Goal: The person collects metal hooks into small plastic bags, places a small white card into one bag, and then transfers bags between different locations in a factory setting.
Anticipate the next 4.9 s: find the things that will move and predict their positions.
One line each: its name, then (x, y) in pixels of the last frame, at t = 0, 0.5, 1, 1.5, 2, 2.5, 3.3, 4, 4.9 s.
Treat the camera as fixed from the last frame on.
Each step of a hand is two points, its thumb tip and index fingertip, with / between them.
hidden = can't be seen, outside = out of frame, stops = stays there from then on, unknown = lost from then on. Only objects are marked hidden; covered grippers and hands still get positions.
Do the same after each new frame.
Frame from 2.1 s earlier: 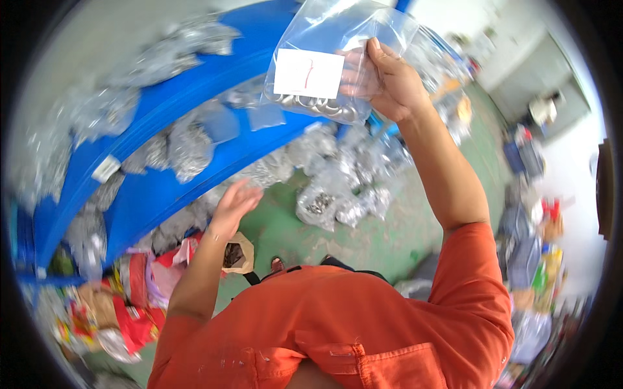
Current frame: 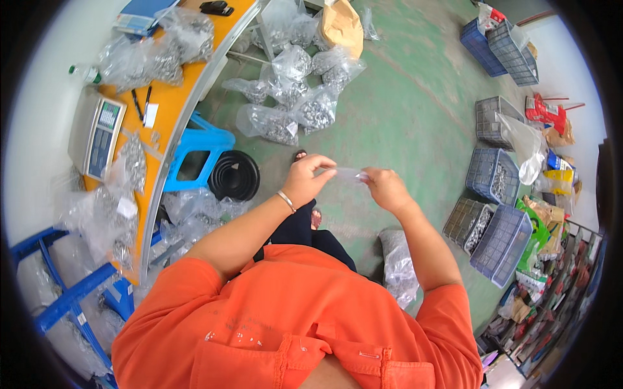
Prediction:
small clear bag with white card and metal hooks: (346, 176) (397, 47) (362, 57) (373, 55) (364, 52) (360, 61) (349, 63) (346, 57) hidden
left hand: (329, 172)/(330, 167) (280, 119)/(279, 118) (302, 133)/(300, 134) (304, 126)/(303, 128) (301, 129)/(300, 132) (302, 131)/(302, 134) (307, 132)/(307, 135) (245, 147)/(246, 149) (331, 295)/(329, 294)
right hand: (366, 178)/(366, 176) (405, 65)/(402, 67) (364, 71)/(363, 73) (373, 70)/(371, 72) (367, 70)/(364, 71) (364, 81)/(366, 80) (352, 78)/(357, 77) (420, 108)/(420, 108) (388, 68)/(384, 69)

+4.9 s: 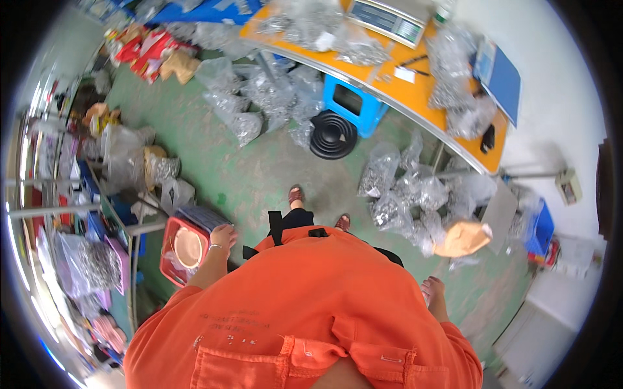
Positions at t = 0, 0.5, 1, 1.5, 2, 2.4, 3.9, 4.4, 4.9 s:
left hand: (231, 228)/(231, 225) (212, 259)/(214, 259) (195, 241)/(197, 241) (193, 234)/(196, 236) (154, 217)/(156, 216) (145, 196)/(147, 196) (111, 123)/(113, 127) (107, 130)/(108, 132) (108, 121)/(109, 123)
right hand: (429, 278)/(428, 274) (378, 179)/(379, 175) (360, 163)/(361, 158) (264, 70)/(267, 71) (217, 76)/(219, 77) (217, 69)/(219, 69) (177, 52)/(185, 49) (193, 67)/(198, 67) (183, 72)/(185, 73)

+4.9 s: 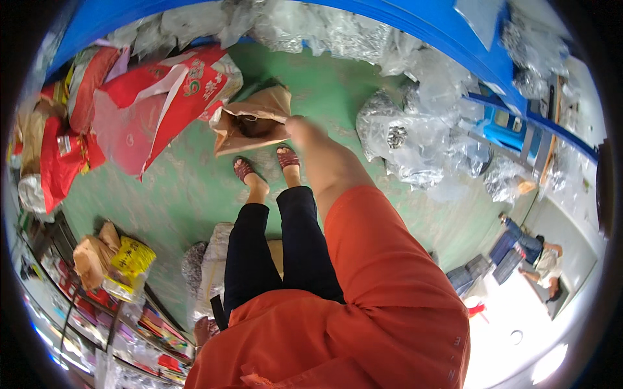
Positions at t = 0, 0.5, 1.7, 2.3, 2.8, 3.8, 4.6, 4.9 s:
open brown paper bag: (253, 122) (323, 117) (358, 138) stops
left hand: (204, 319)/(206, 317) (180, 294)/(180, 293) (192, 281)/(195, 277) (191, 299)/(193, 296) (206, 318)/(211, 313) (206, 362)/(208, 352) (226, 359)/(229, 356) (232, 357)/(232, 353)
right hand: (285, 131)/(289, 132) (347, 145)/(344, 146) (317, 121)/(314, 118) (240, 105)/(249, 108) (75, 120)/(79, 119) (92, 284)/(93, 282) (144, 337)/(145, 335) (145, 340)/(145, 337)

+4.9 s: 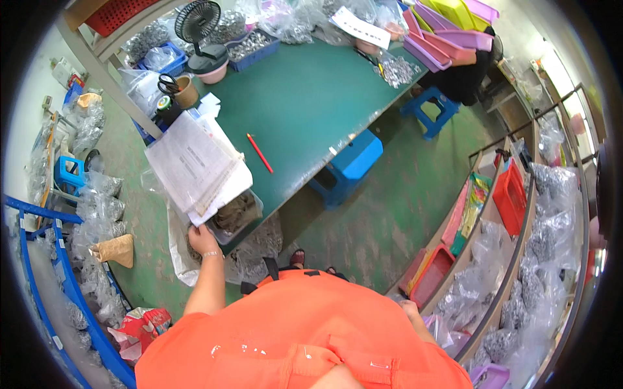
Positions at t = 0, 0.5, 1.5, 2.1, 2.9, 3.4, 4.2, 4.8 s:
red pen: (260, 154) (260, 154) (260, 154) (237, 159) (234, 157) (222, 158) (226, 161) (228, 164)
left hand: (200, 221)/(202, 224) (250, 242)/(255, 250) (364, 128)/(357, 112) (252, 175)/(252, 180) (249, 164)/(241, 171) (231, 173)/(224, 177) (231, 185)/(237, 194) (306, 126)/(303, 128)
right hand: (399, 302)/(397, 303) (415, 258)/(412, 255) (425, 120)/(413, 116) (402, 162)/(397, 163) (414, 198)/(410, 200) (416, 205)/(411, 206) (426, 193)/(422, 194) (426, 126)/(423, 126)

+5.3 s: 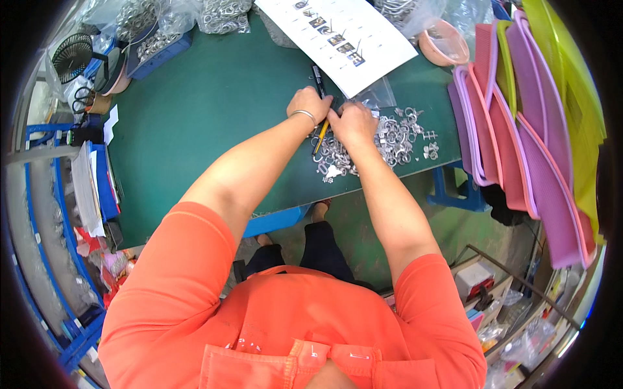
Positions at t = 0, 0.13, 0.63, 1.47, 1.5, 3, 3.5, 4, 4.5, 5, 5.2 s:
black marker: (318, 83) (319, 84) (272, 108) (175, 157) (172, 160) (227, 146) (211, 51) outside hidden hidden hidden
yellow and black utility knife: (322, 134) (323, 134) (288, 134) (172, 182) (172, 184) (122, 206) (115, 207) stops
white printed sheet with a row of pictures: (336, 37) (336, 37) (336, 37) (336, 37) (336, 37) (336, 37) (336, 37) (336, 37) (336, 37) (326, 22) (327, 11)
left hand: (327, 98)/(314, 99) (326, 97)/(313, 99) (281, 125)/(284, 123) (204, 176)/(207, 171) (202, 178)/(204, 173) (133, 209)/(131, 208) (147, 194)/(140, 196) (189, 175)/(181, 170) (185, 173)/(179, 169) stops
right hand: (333, 112)/(345, 114) (328, 112)/(339, 113) (300, 111)/(299, 112) (185, 153)/(190, 146) (182, 155)/(186, 148) (240, 159)/(243, 152) (232, 65)/(238, 63) outside (386, 7)/(393, 2) (369, 79)/(372, 76) (391, 73)/(394, 63)

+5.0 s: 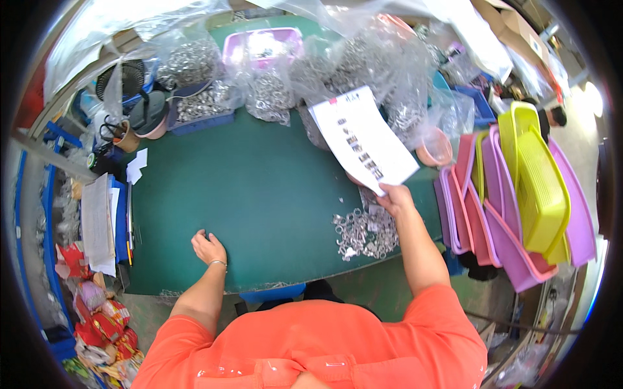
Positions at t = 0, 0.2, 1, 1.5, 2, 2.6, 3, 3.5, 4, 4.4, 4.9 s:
white printed sheet with a row of pictures: (362, 139) (374, 140) (242, 46) stops
stack of round pink baskets: (356, 179) (356, 179) (356, 179) (370, 161) (355, 106) (285, 80) (272, 116) (294, 35) (317, 16) (330, 27) (322, 32)
right hand: (381, 182)/(382, 178) (400, 181)/(402, 173) (313, 30)/(314, 32) (389, 172)/(388, 177) (381, 123)/(375, 122) (316, 84)/(312, 79) (308, 112)/(302, 104) (321, 48)/(315, 49) (327, 24)/(327, 23) (339, 41)/(340, 43) (328, 28)/(330, 30)

